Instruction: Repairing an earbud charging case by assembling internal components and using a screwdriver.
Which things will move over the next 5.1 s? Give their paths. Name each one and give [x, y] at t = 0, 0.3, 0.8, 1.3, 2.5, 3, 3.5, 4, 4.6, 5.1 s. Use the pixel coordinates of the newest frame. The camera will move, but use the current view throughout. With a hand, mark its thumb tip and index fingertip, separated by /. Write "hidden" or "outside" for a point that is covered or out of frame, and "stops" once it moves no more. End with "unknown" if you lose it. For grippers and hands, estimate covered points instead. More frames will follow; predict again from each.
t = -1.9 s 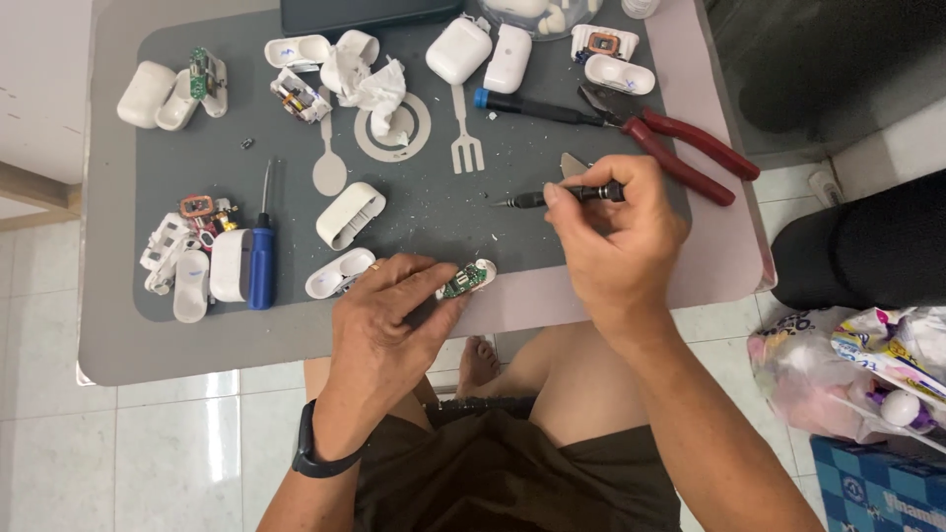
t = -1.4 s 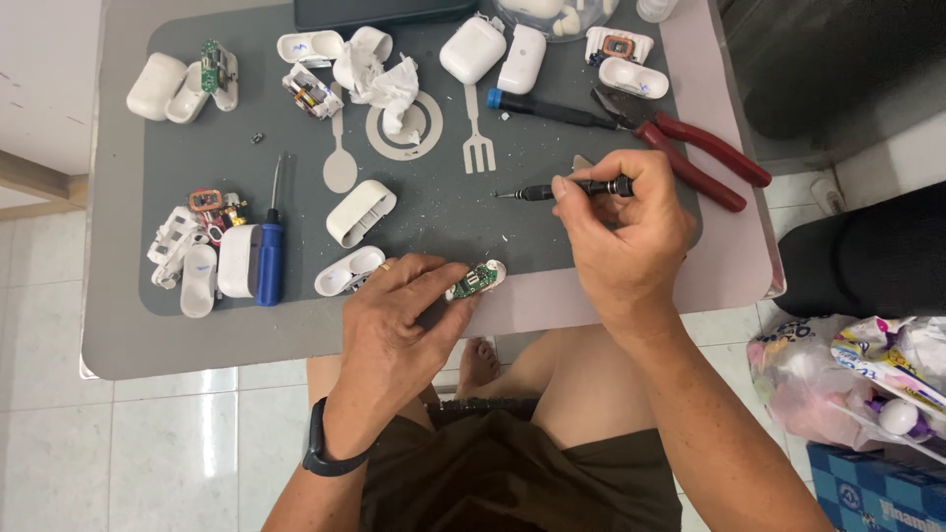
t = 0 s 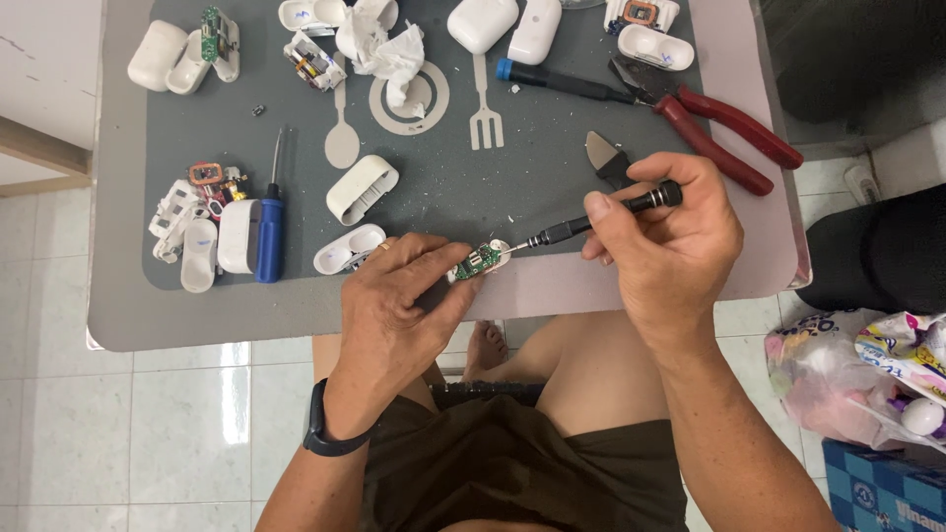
black precision screwdriver: [591, 220] [598, 219] [595, 222] [594, 223] [594, 222] [591, 222] [596, 214] [602, 213] [629, 268] [566, 280]
left hand: [475, 277]/[469, 252] [473, 276]/[469, 253] [474, 276]/[468, 252] [476, 275]/[471, 254] [476, 273]/[470, 252] [476, 274]/[470, 253] [473, 276]/[464, 242] [522, 255]/[502, 232] [479, 233]/[497, 217] [511, 179]/[514, 151]
right hand: [594, 195]/[636, 177] [603, 202]/[644, 175] [598, 205]/[638, 173] [596, 209]/[634, 174] [599, 213]/[631, 170] [597, 215]/[622, 174] [609, 205]/[640, 164] [621, 199]/[647, 157] [616, 217]/[616, 198] [546, 159]/[562, 193]

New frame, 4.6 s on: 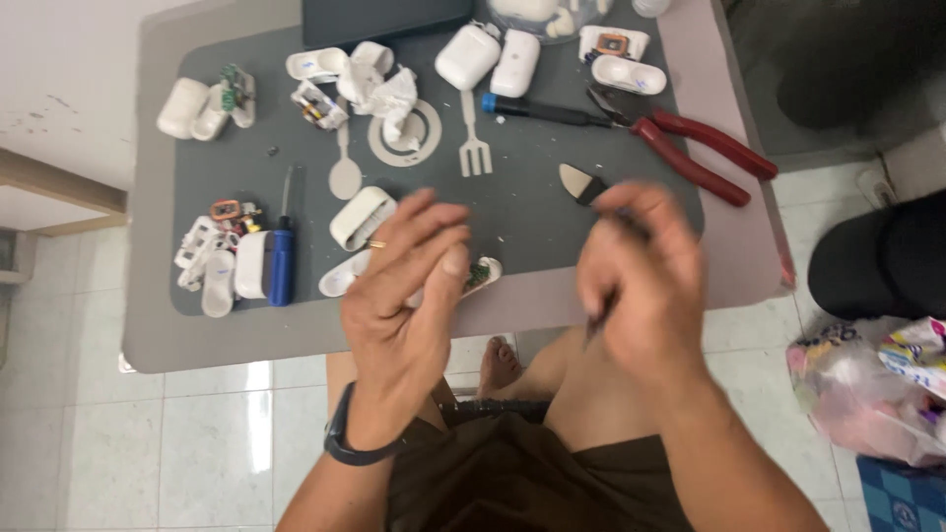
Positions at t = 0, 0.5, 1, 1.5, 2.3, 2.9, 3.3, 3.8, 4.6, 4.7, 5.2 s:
black precision screwdriver: [609, 281] [548, 294] [600, 207] [590, 254] [554, 258] [588, 230] [596, 261] [579, 204] [578, 261] [575, 264] [572, 267]
left hand: [458, 254]/[477, 238] [489, 204]/[490, 179] [498, 217]/[503, 207] [493, 246]/[491, 221] [485, 222]/[480, 232] [488, 223]/[485, 202] [491, 241]/[482, 226] [454, 199]/[459, 159] [491, 241]/[496, 213] stops
right hand: [594, 234]/[594, 216] [522, 184]/[539, 214] [586, 178]/[598, 149] [622, 233]/[658, 212] [544, 241]/[572, 226] [582, 213]/[637, 187] [590, 235]/[668, 213] [598, 176]/[615, 134] [630, 258]/[626, 230] [625, 264]/[629, 233] [606, 266]/[588, 250]

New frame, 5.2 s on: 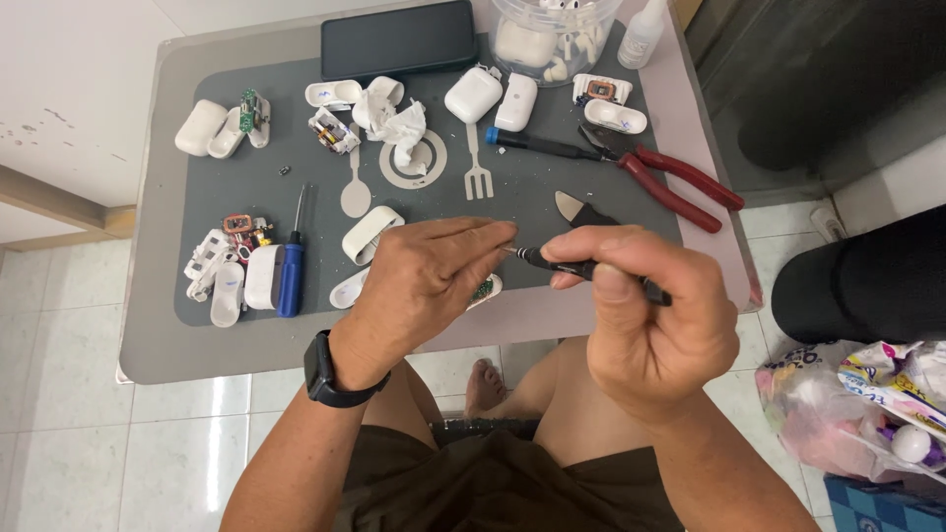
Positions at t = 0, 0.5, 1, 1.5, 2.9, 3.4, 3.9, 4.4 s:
black precision screwdriver: [585, 269] [599, 260] [572, 272] [589, 267] [610, 247] [618, 256] [615, 263] [633, 253]
left hand: [507, 253]/[512, 225] [506, 255]/[518, 231] [499, 249]/[506, 223] [509, 248]/[513, 224] [500, 248]/[517, 218] [508, 253]/[529, 229] [515, 253]/[532, 227] [515, 255]/[536, 231]
right hand: [616, 266]/[597, 256] [642, 249]/[635, 235] [545, 272]/[558, 239] [576, 258]/[599, 238] [621, 236]/[678, 198] [630, 246]/[689, 207] [621, 254]/[676, 225] [642, 244]/[702, 195]

